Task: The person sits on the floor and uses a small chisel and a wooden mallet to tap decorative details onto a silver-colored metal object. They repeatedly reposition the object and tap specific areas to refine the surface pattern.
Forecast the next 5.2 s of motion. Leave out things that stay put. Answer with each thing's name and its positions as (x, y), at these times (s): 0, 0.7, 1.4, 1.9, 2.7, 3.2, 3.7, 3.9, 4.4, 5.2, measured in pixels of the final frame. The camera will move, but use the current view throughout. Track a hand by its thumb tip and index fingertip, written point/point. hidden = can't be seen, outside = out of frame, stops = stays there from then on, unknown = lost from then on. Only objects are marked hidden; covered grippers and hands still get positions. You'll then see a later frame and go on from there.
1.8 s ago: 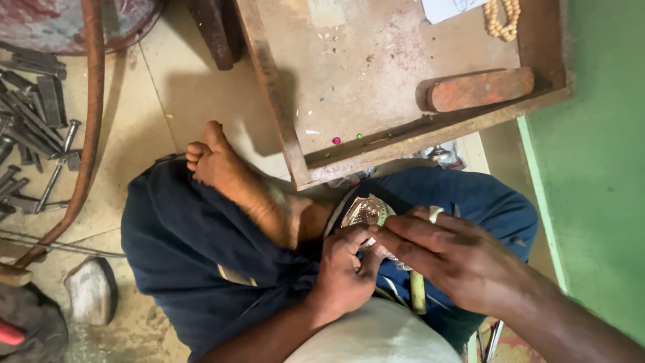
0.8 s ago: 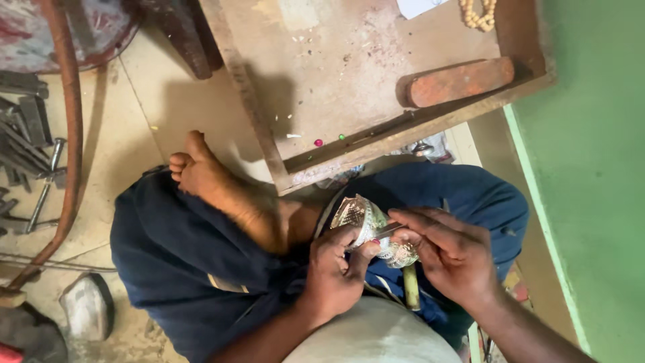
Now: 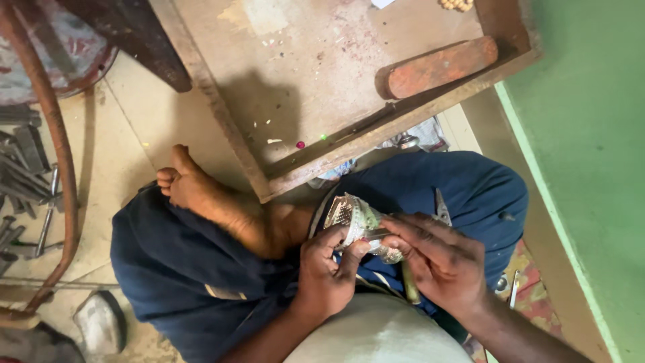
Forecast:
embossed silver crown with pink gem: (363, 226) (370, 227) (384, 221) (378, 238) (350, 259) (351, 259) stops
small steel chisel: (379, 234) (396, 231) hidden hidden hidden (410, 275) (391, 271) (388, 273) (388, 275) (394, 257)
left hand: (366, 242)/(364, 239) (365, 243)/(364, 239) (361, 238)/(366, 230) (339, 298)/(336, 277) (367, 311)/(332, 219) (373, 304)/(335, 220) (374, 302)/(332, 219) stops
right hand: (400, 235)/(396, 214) (408, 239)/(409, 221) (432, 266)/(420, 260) (390, 234)/(375, 212) (375, 263)/(361, 232) (419, 270)/(413, 255) (393, 274)/(394, 251) (390, 276)/(392, 251) (391, 281)/(389, 258) (400, 263)/(398, 239)

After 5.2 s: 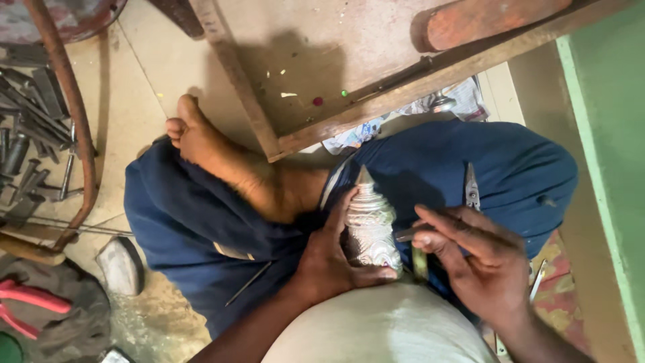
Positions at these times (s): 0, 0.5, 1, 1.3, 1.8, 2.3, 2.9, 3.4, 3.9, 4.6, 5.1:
small steel chisel: (413, 234) hidden hidden hidden hidden hidden (433, 236) (412, 253) (401, 255) (428, 242) (405, 269)
right hand: (420, 240)/(420, 214) (427, 265)/(386, 242) (418, 286)/(377, 252) (421, 287)/(380, 254) (423, 289)/(383, 256) (424, 290)/(381, 259) (446, 236)/(445, 202) (418, 262)/(423, 237) (410, 261)/(413, 237) (444, 247)/(447, 226) (415, 278)/(423, 257)

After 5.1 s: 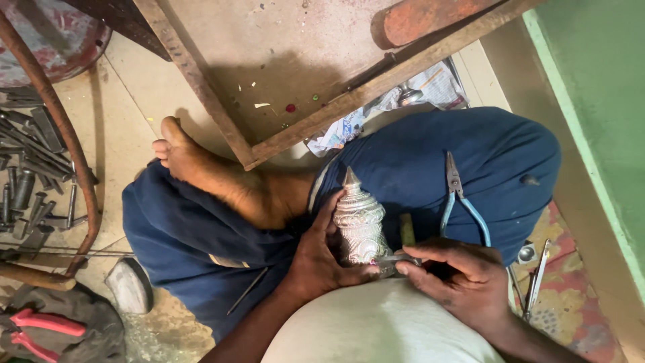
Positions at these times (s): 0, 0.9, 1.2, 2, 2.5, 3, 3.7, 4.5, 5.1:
embossed silver crown with pink gem: (360, 225) (361, 225) (361, 225) (360, 225) (361, 226) (362, 226) (361, 226) (350, 211) (352, 217)
small steel chisel: (397, 260) (399, 261) (402, 258) (395, 261) (390, 252) (387, 246) (386, 252) (417, 272) (387, 241)
left hand: (377, 273)/(347, 189) (375, 274)/(348, 191) (374, 273)/(347, 190) (372, 275)/(347, 191) (374, 274)/(348, 190) (375, 275)/(348, 190) (374, 275)/(349, 190) (366, 263)/(303, 174) (310, 230)/(280, 186)
right hand: (408, 268)/(413, 246) (406, 273)/(415, 254) (407, 271)/(416, 254) (404, 270)/(410, 251) (404, 260)/(406, 234) (399, 259)/(392, 234) (400, 264)/(395, 250) (428, 261)/(403, 258) (399, 242)/(389, 236)

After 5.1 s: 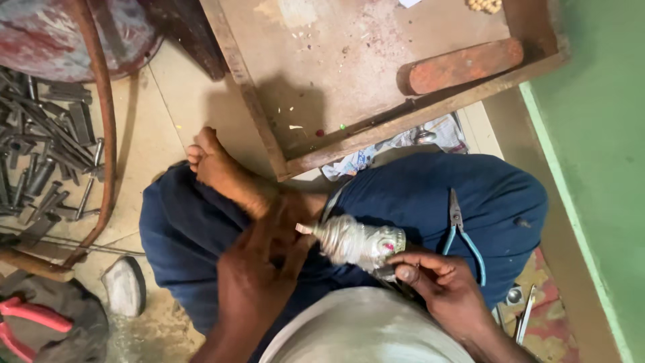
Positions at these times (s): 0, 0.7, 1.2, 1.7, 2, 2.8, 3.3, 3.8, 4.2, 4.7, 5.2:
embossed silver crown with pink gem: (357, 243) (366, 263) (373, 263) (378, 264) (380, 263) (385, 263) (388, 262) (389, 261) (387, 261) (384, 266) (382, 266)
small steel chisel: (388, 270) (446, 279) (443, 310) (431, 272) (423, 270) (414, 264) (408, 267) (409, 267) (409, 267) (419, 267) (429, 265)
left hand: (323, 249)/(301, 205) (391, 292)/(372, 232) (397, 294)/(377, 238) (396, 288)/(378, 241) (398, 289)/(379, 239) (405, 289)/(386, 253) (407, 287)/(387, 249) (407, 291)/(384, 249) (406, 288)/(387, 253) (399, 290)/(380, 243) (398, 291)/(380, 244)
right hand: (400, 272)/(390, 265) (460, 279)/(452, 262) (445, 305)/(437, 284) (440, 278)/(443, 249) (438, 271)/(442, 244) (421, 271)/(416, 240) (421, 275)/(413, 247) (428, 283)/(408, 259) (428, 275)/(411, 250) (434, 268)/(434, 242) (437, 271)/(438, 248)

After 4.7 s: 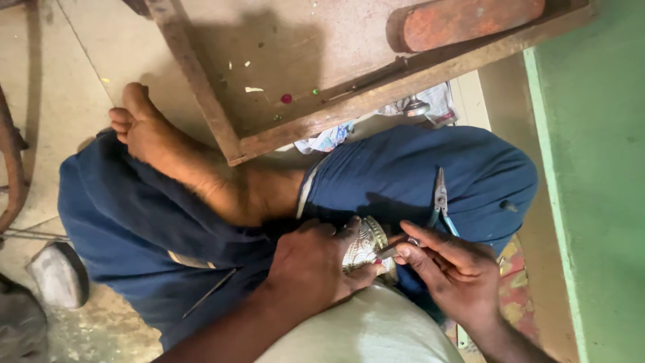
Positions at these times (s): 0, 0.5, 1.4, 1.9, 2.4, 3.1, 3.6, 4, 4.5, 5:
embossed silver crown with pink gem: (358, 247) (356, 247) (355, 247) (358, 246) (361, 245) (362, 243) (352, 242) (344, 179) (324, 175) (324, 179)
small steel chisel: (395, 249) (406, 246) (401, 255) (391, 253) (388, 251) (407, 240) (420, 232) (434, 194) (382, 175) (387, 180)
left hand: (372, 273)/(355, 221) (371, 274)/(354, 222) (370, 273)/(352, 222) (375, 275)/(357, 227) (379, 273)/(360, 234) (378, 274)/(358, 237) (372, 267)/(353, 225) (371, 204)/(346, 152) (353, 198)/(331, 150) (351, 199)/(331, 152)
right hand: (411, 249)/(413, 223) (414, 253)/(416, 228) (410, 259)/(416, 232) (402, 255)/(408, 227) (398, 263)/(395, 242) (405, 267)/(388, 246) (437, 235)/(441, 205) (456, 191)/(457, 167) (393, 183)/(401, 151) (403, 184)/(411, 156)

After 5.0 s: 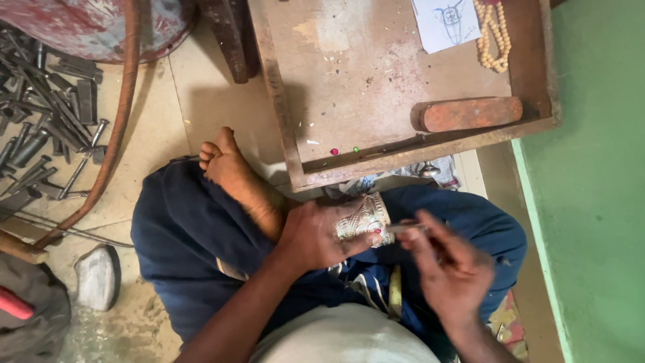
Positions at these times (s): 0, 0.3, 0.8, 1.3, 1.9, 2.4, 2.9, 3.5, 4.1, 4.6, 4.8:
embossed silver crown with pink gem: (353, 222) (354, 222) (361, 260) (385, 284) (412, 215) (411, 215) (409, 217) (408, 219) (398, 227) (387, 273) (395, 269)
small steel chisel: (405, 228) (405, 230) (424, 288) hidden hidden hidden hidden hidden hidden (447, 336) (489, 318)
left hand: (374, 240)/(360, 201) (374, 243)/(358, 202) (368, 286)/(384, 242) (403, 291)/(424, 225) (431, 295)/(434, 228) (430, 303)/(444, 272) (429, 309)/(442, 286) (424, 292)/(440, 279) (417, 305)/(431, 260) (390, 303)/(399, 269) (400, 290)/(406, 264)
right hand: (418, 232)/(425, 211) (422, 236)/(433, 217) (422, 259)/(400, 270) (443, 283)/(416, 280) (447, 269)/(412, 255) (432, 279)/(397, 275) (425, 288)/(397, 287) (426, 291)/(395, 284) (434, 279)/(392, 276) (442, 346)/(420, 316) (486, 329)/(483, 297)

